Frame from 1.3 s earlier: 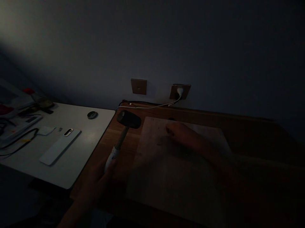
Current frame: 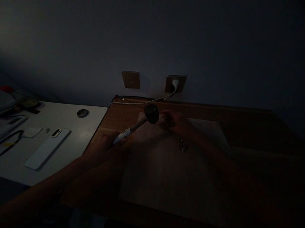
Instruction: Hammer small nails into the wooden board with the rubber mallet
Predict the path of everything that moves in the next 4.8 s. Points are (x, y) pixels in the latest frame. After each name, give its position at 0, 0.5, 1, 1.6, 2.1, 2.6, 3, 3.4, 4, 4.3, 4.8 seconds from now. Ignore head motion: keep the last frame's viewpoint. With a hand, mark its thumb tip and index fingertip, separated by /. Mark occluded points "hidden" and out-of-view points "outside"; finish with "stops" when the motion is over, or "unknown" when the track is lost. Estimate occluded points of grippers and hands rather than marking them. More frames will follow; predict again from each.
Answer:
rubber mallet with black head: (136, 126) (137, 129) (140, 130) (139, 128) (140, 128) (143, 129) (144, 129) (142, 129) (141, 130) (143, 129) (150, 129)
left hand: (125, 139)/(119, 146) (125, 143)/(120, 148) (134, 142)/(134, 144) (132, 144)/(133, 144) (132, 143)/(131, 145) (131, 145)/(131, 144) (132, 146)/(131, 146) (130, 145)/(130, 146) (131, 145)/(130, 145) (133, 143)/(132, 145) (138, 143)/(138, 142)
right hand: (162, 125)/(158, 114) (158, 135)/(156, 134) (164, 124)/(161, 122) (160, 126)/(157, 121) (159, 125)/(157, 122) (175, 128)/(168, 121) (181, 141)/(173, 143) (176, 134)/(170, 134) (166, 126)/(165, 126) (165, 126)/(163, 119) (182, 133)/(178, 127)

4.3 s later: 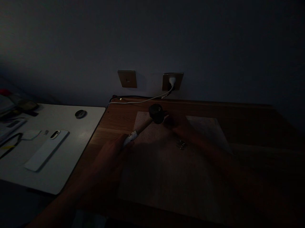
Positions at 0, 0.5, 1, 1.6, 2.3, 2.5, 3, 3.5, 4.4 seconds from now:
rubber mallet with black head: (141, 129) (148, 128) (145, 130) (139, 128) (143, 128) (149, 128) (154, 129) (151, 130) (156, 129)
left hand: (131, 142)/(130, 144) (136, 142)/(136, 141) (135, 143)/(132, 145) (131, 142)/(130, 144) (134, 143)/(131, 145) (139, 141)/(138, 142) (144, 141)/(143, 141) (141, 144)/(140, 143) (147, 142)/(145, 141)
right hand: (163, 124)/(160, 118) (179, 131)/(176, 125) (180, 142)/(176, 142) (172, 125)/(167, 121) (171, 125)/(165, 119) (171, 126)/(167, 117) (186, 138)/(179, 134) (181, 125)/(176, 122) (178, 124)/(174, 119)

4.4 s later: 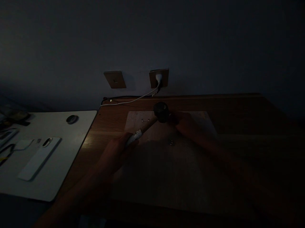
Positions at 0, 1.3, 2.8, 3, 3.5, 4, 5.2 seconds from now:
rubber mallet with black head: (145, 127) (147, 128) (143, 126) (144, 126) (145, 127) (158, 124) (154, 125)
left hand: (136, 141)/(136, 141) (138, 140)/(137, 140) (134, 140)/(134, 140) (135, 140)/(134, 140) (135, 141)/(135, 140) (147, 137)/(145, 138) (145, 138)/(143, 140)
right hand: (168, 121)/(164, 116) (174, 142)/(171, 144) (181, 122)/(175, 118) (179, 122)/(174, 120) (177, 123)/(171, 119) (178, 123)/(175, 114) (185, 121)/(181, 120)

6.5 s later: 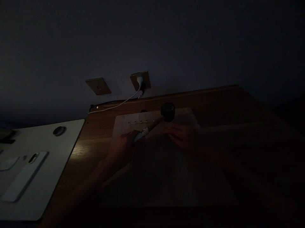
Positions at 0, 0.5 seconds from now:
right hand: (169, 134)/(161, 133) (169, 142)/(164, 144)

